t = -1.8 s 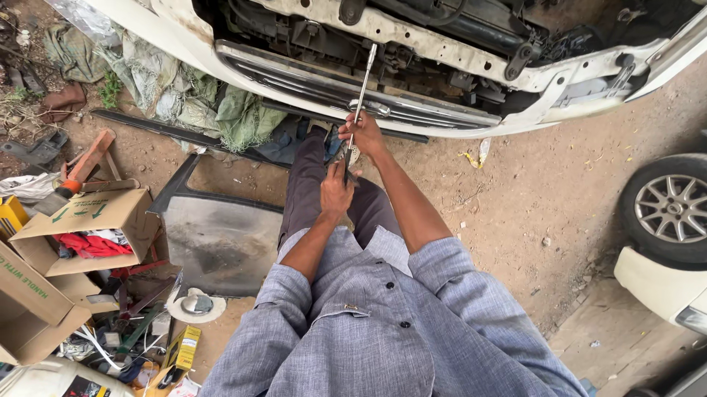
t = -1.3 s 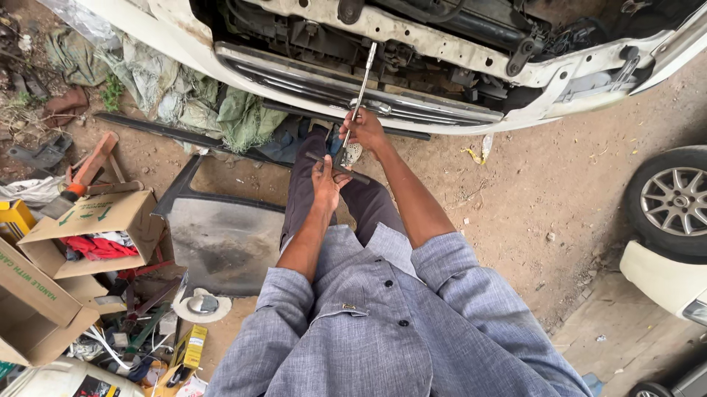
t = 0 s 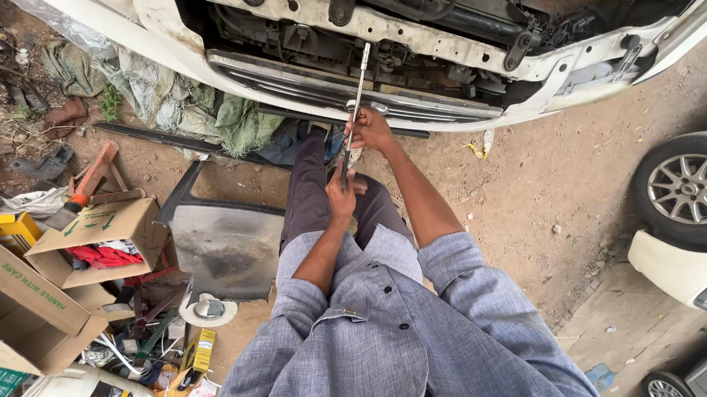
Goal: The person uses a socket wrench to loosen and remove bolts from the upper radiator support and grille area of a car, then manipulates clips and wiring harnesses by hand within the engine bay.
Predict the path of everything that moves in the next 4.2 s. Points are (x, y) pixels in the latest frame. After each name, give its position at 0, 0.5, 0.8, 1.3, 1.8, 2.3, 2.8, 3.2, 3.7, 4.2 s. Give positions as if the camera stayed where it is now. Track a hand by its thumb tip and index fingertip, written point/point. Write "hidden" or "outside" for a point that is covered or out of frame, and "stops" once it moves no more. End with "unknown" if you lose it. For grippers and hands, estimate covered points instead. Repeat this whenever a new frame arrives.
T-handle socket wrench: (357, 108) (356, 106) (357, 109) (359, 104) (354, 106) (361, 103) (349, 103) (350, 104) (349, 103) (350, 94)
left hand: (355, 170)/(343, 157) (332, 155)/(347, 160) (358, 182)/(332, 165) (368, 173)/(351, 158) (364, 179)/(346, 161) (328, 153)/(350, 163) (329, 173)/(298, 170) (335, 173)/(315, 151) (352, 172)/(329, 152) (341, 172)/(341, 153)
right hand: (347, 124)/(350, 123) (348, 123)/(350, 122) (347, 123)/(349, 122) (349, 120)/(351, 120) (347, 120)/(349, 121) (350, 115)/(350, 118) (343, 171)/(355, 172) (338, 173)/(355, 170) (351, 169)/(353, 162) (305, 171)/(316, 173)

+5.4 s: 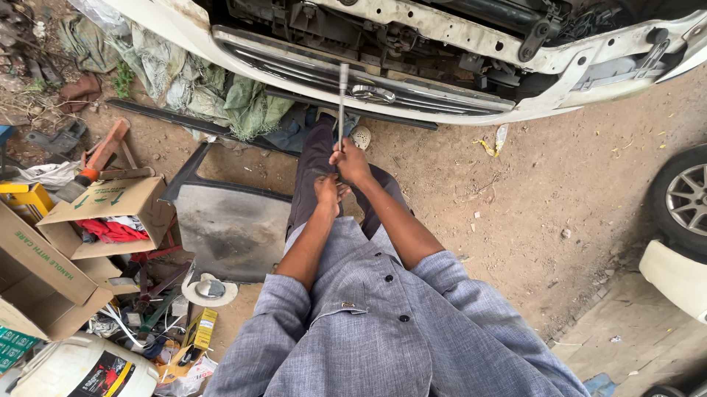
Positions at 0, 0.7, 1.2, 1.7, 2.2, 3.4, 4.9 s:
T-handle socket wrench: (340, 127) (324, 98) (325, 94) (325, 91) (318, 88) (321, 94) (323, 93)
left hand: (335, 173)/(333, 174) (323, 160)/(312, 162) (322, 159)/(310, 159) (321, 158)/(309, 156) (303, 164)/(266, 160) (317, 162)/(309, 154) (296, 163)/(297, 151)
right hand: (337, 151)/(336, 149) (323, 130)/(320, 127) (323, 129)/(320, 127) (323, 127)/(322, 124) (310, 123)/(310, 118) (312, 106)/(313, 110) (321, 81)/(316, 91)

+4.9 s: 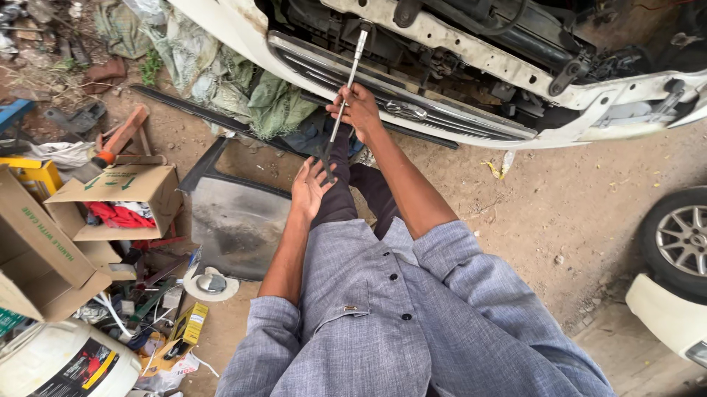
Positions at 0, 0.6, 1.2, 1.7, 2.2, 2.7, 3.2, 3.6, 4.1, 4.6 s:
T-handle socket wrench: (345, 99) (342, 100) (345, 105) (346, 101) (346, 102) (350, 104) (356, 109) (351, 109) (345, 111) (344, 110)
left hand: (311, 166)/(313, 154) (320, 179)/(317, 162) (323, 164)/(314, 154) (327, 160)/(323, 150) (332, 177)/(331, 154) (335, 168)/(325, 157) (331, 182)/(321, 163) (322, 167)/(318, 164) (327, 184)/(324, 169) (330, 161)/(332, 161)
right hand: (345, 88)/(339, 97) (342, 83)/(337, 91) (347, 79)/(342, 85) (350, 72)/(343, 79) (352, 67)/(346, 73) (358, 67)/(350, 74) (365, 57)/(353, 68) (371, 60)/(354, 68) (366, 47)/(353, 54) (363, 45)/(344, 52)

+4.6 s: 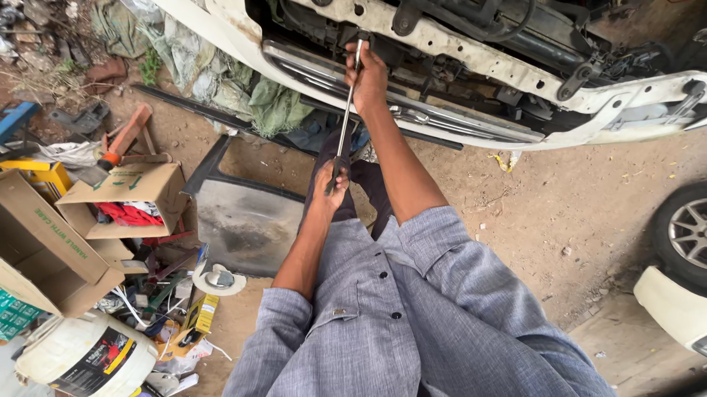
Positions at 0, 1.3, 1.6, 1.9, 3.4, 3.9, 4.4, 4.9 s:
T-handle socket wrench: (348, 108) (337, 100) (340, 100) (337, 98) (326, 96) (331, 99) (328, 106) (326, 103)
left hand: (334, 159)/(337, 160) (291, 134)/(295, 149) (291, 139)/(298, 149) (286, 142)/(295, 148) (262, 150)/(279, 148) (251, 170)/(274, 148) (300, 145)/(337, 141) (312, 153)/(341, 151)
right hand: (367, 43)/(348, 50) (333, 185)/(331, 171) (338, 182)/(334, 167) (332, 174)/(333, 174) (307, 172)/(322, 149) (273, 171)/(275, 163) (264, 167)/(275, 169) (259, 165)/(277, 174)

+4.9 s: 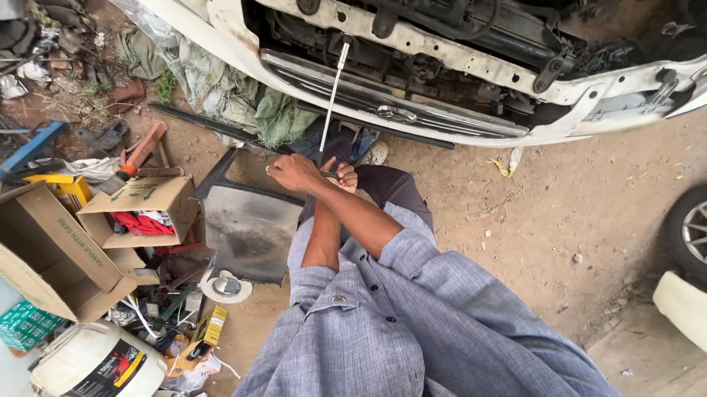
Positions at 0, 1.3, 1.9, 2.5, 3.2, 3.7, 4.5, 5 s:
T-handle socket wrench: (330, 108) (344, 110) (351, 122) (384, 191) (408, 184) (433, 206) (438, 202) (378, 182)
left hand: (318, 158)/(346, 155) (346, 154)/(360, 157) (316, 115)/(318, 118) (347, 36)/(347, 37) (325, 118)/(327, 108) (279, 172)/(280, 162) (278, 218)/(277, 209) (210, 208)/(206, 202)
right hand: (268, 169)/(285, 177) (303, 190)/(317, 192) (312, 195)/(332, 203) (364, 222)/(380, 231) (397, 209)/(407, 220) (428, 206)/(436, 213) (434, 200)/(437, 206) (371, 193)/(390, 199)

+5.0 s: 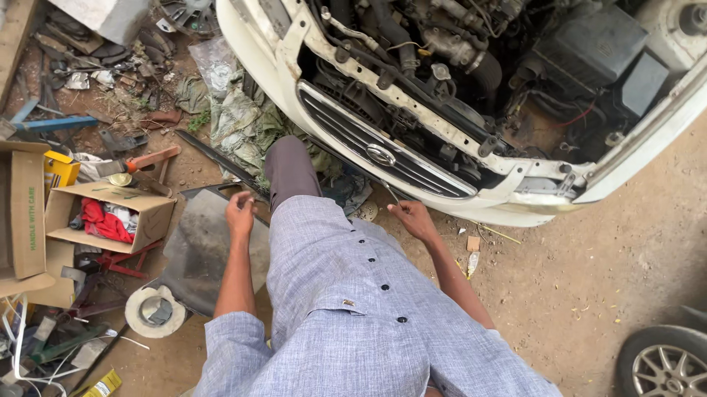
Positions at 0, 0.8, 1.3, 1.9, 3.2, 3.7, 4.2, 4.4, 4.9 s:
T-handle socket wrench: (397, 201) (349, 89) (361, 92) (354, 98) (360, 76) (360, 38) (375, 40) (364, 38) (365, 43)
left hand: (252, 196)/(251, 190) (353, 106)/(358, 93) (357, 95)/(359, 81) (356, 104)/(369, 71) (352, 102)/(356, 75) (353, 15)/(355, 7) (362, 51)/(372, 30) (366, 50)/(374, 40) (372, 52)/(378, 45)
right hand: (390, 207)/(401, 219) (342, 96)/(351, 108) (358, 92)/(365, 90) (361, 100)/(357, 88) (368, 64)/(361, 58) (366, 27)/(368, 39) (377, 37)/(407, 25) (362, 37)/(370, 14) (364, 37)/(372, 25)

